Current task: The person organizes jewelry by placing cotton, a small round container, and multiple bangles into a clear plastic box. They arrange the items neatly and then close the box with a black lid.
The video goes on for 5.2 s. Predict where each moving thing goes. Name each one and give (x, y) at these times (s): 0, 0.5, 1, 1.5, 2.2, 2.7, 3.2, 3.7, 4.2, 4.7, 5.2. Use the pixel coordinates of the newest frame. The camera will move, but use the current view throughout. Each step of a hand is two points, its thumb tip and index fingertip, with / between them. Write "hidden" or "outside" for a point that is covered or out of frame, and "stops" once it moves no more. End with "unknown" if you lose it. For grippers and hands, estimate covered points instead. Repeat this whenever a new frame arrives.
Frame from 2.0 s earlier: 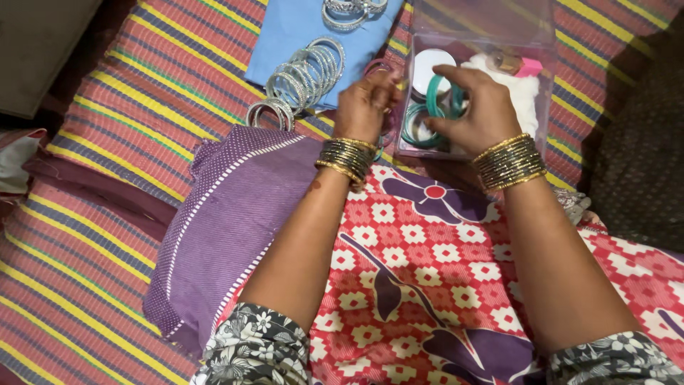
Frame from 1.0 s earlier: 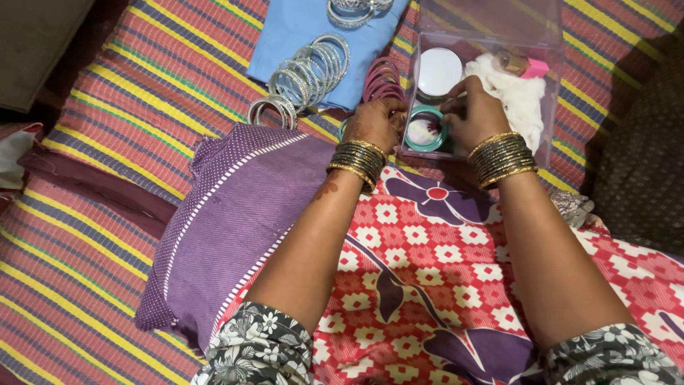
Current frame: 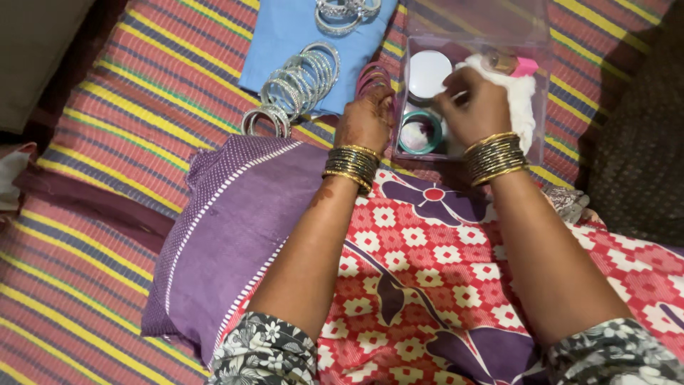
small round white container: (429, 75) (432, 73) (503, 128) (504, 142) (526, 146) stops
teal bangle set: (343, 141) (343, 141) (343, 141) (343, 141) (343, 141) (352, 154) (340, 119) (417, 113) (427, 109) (426, 126) (423, 132)
left hand: (392, 97)/(394, 90) (409, 115)/(407, 93) (401, 110)/(396, 98) (402, 111)/(396, 101) (328, 116)/(319, 116) (335, 143)/(326, 130) (342, 116)/(325, 100) (402, 120)/(393, 78) (405, 95)/(406, 68) (366, 73)/(365, 59) (352, 71)/(352, 62)
right hand: (434, 100)/(447, 85) (411, 94)/(438, 49) (479, 149)/(495, 103) (485, 152)/(496, 115) (398, 132)/(398, 119) (447, 103)/(438, 91) (405, 125)/(403, 105) (394, 146)/(401, 76) (406, 141)/(414, 75) (425, 151)/(423, 101) (426, 121)/(426, 99)

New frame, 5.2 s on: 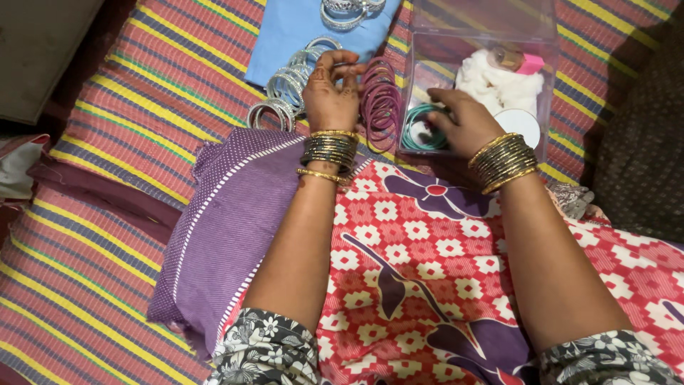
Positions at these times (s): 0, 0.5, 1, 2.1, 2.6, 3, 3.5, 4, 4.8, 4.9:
pink bangle set: (379, 83) (379, 83) (378, 91) (423, 99) (453, 73) (437, 80) (437, 81) (436, 83) hidden hidden
pink bangle set: (382, 121) (382, 121) (382, 121) (382, 121) (382, 121) (382, 121) (390, 95) (397, 95) (436, 70) (438, 73)
left hand: (356, 68)/(356, 58) (379, 123)/(352, 103) (361, 102)/(351, 89) (427, 103)/(421, 64) (379, 69)/(375, 56) (364, 75)/(359, 59) (372, 105)/(375, 50) (378, 81)/(378, 59) (435, 85)/(421, 28) (437, 86)/(426, 26)
right hand: (428, 118)/(428, 96) (429, 124)/(424, 103) (432, 118)/(428, 98) (411, 136)/(418, 65) (431, 93)/(457, 45) (422, 103)/(441, 63) (424, 99)/(445, 50) (444, 106)/(448, 79) (419, 112)/(431, 39) (421, 115)/(431, 45)

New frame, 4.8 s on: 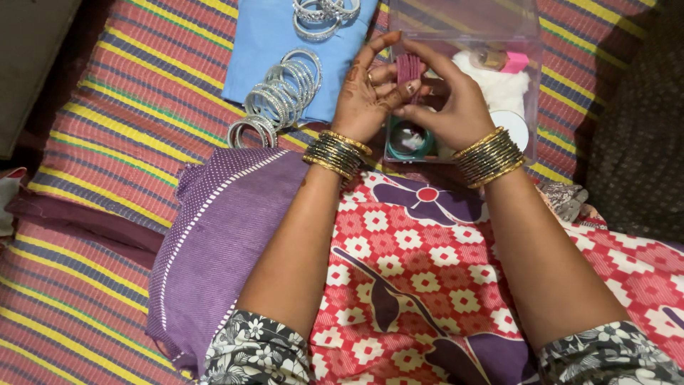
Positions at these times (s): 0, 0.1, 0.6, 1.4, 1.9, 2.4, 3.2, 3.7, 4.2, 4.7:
pink bangle set: (408, 77) (412, 80) (427, 82) (383, 41) (401, 49) (410, 53) (423, 54) (400, 47) (411, 58) (410, 44)
left hand: (414, 89)/(395, 34) (415, 90)/(400, 32) (418, 86)/(403, 25) (412, 88)/(393, 14) (413, 80)/(407, 29) (416, 85)/(409, 30) (413, 78)/(413, 73) (393, 64)/(397, 54) (383, 55)/(392, 57) (394, 68)/(397, 65)
right hand: (399, 117)/(405, 45) (402, 120)/(405, 50) (417, 109)/(422, 45) (406, 96)/(415, 59) (430, 60)/(422, 36) (425, 55)/(423, 43) (448, 41)/(449, 36) (402, 77)/(414, 23) (434, 52)/(441, 33) (439, 48)/(452, 25)

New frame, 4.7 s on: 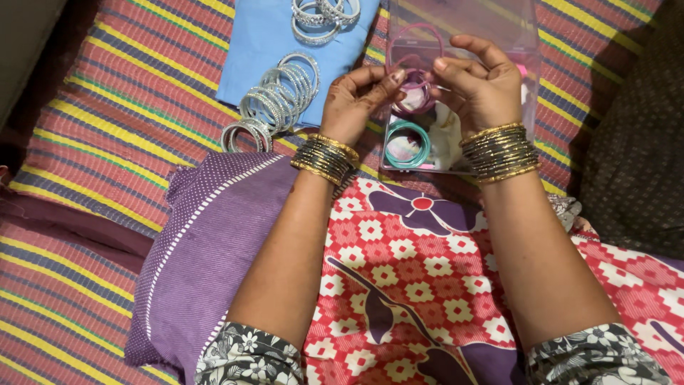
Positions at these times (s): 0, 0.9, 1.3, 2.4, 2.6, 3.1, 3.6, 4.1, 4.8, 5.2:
pink bangle set: (415, 62) (410, 76) (422, 82) (428, 91) (442, 91) (413, 92) (413, 90) (415, 89) (415, 87) (422, 82)
left hand: (396, 81)/(399, 78) (396, 77)/(393, 59) (412, 85)/(419, 74) (392, 72)/(398, 50) (367, 63)/(374, 49) (366, 73)/(372, 61) (368, 70)/(375, 61) (367, 73)/(375, 65) (366, 79)/(370, 67) (371, 82)/(372, 66)
right hand: (443, 64)/(456, 40) (420, 94)/(431, 45) (430, 78)/(424, 64) (430, 78)/(432, 69) (450, 82)/(455, 51) (443, 78)/(459, 43) (416, 111)/(409, 99) (424, 114)/(416, 93) (423, 114)/(414, 101) (430, 96)/(425, 94)

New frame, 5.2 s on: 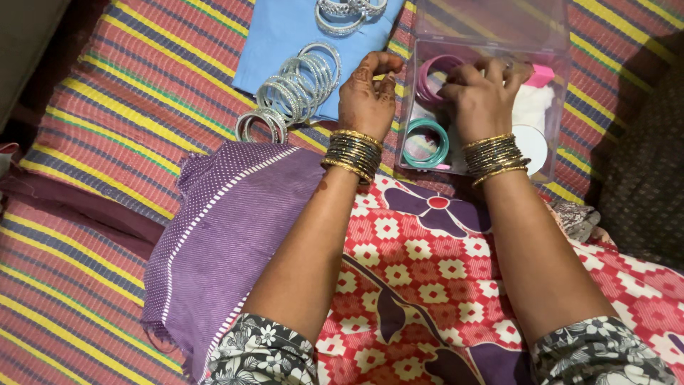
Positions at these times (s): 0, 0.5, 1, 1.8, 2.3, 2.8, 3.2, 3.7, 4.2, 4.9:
pink bangle set: (441, 81) (435, 81) (436, 83) (437, 89) (431, 101) stops
small bottle with pink cap: (533, 74) (533, 74) (533, 74) (533, 74) (533, 74) (533, 74) (517, 70) (519, 69) (439, 58) (440, 62)
left hand: (392, 78)/(394, 61) (392, 76)/(395, 61) (391, 78)/(394, 63) (391, 78)/(397, 62) (396, 78)/(399, 60) (395, 78)/(399, 63) (404, 84)/(417, 68) (437, 114)/(423, 109) (449, 114)/(417, 110) (452, 114)/(418, 75)
right hand: (448, 96)/(443, 94) (442, 105)/(437, 74) (442, 119)/(457, 66) (445, 86)/(447, 62) (435, 89)/(428, 71) (432, 87)/(427, 66) (509, 78)/(518, 67) (523, 68)/(524, 60) (446, 63)/(442, 52) (469, 68)/(456, 52)

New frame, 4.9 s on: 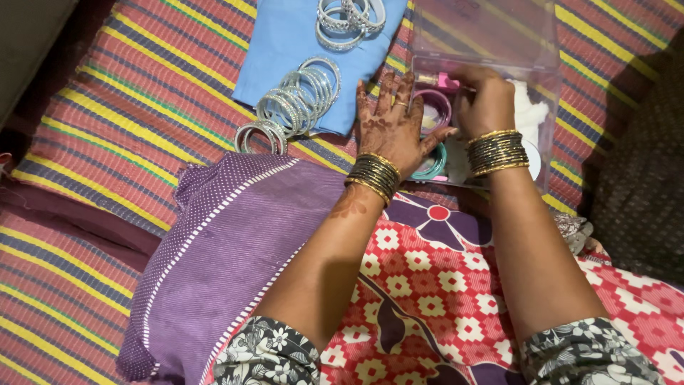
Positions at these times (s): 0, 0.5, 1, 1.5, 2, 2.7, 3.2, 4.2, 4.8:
wide silver bangle: (368, 12) (368, 12) (368, 12) (352, 16) (426, 69) (479, 101) (470, 105) stops
wide silver bangle: (340, 17) (340, 17) (340, 17) (334, 23) (410, 74) (426, 91) (428, 92) (476, 100) (470, 101)
left hand: (451, 130)/(417, 93) (450, 127)/(414, 107) (387, 80)/(384, 56) (352, 85)/(319, 42) (426, 107)/(391, 41) (441, 120)/(410, 59) (444, 121)/(413, 59) (401, 99)/(400, 64) (396, 98)/(403, 74)
right hand: (466, 86)/(454, 72) (453, 103)/(451, 92) (418, 68)/(416, 62) (350, 44)/(356, 22) (428, 95)/(419, 83) (464, 130)/(471, 116) (470, 126)/(467, 120) (479, 127)/(478, 115) (503, 125)/(509, 106)

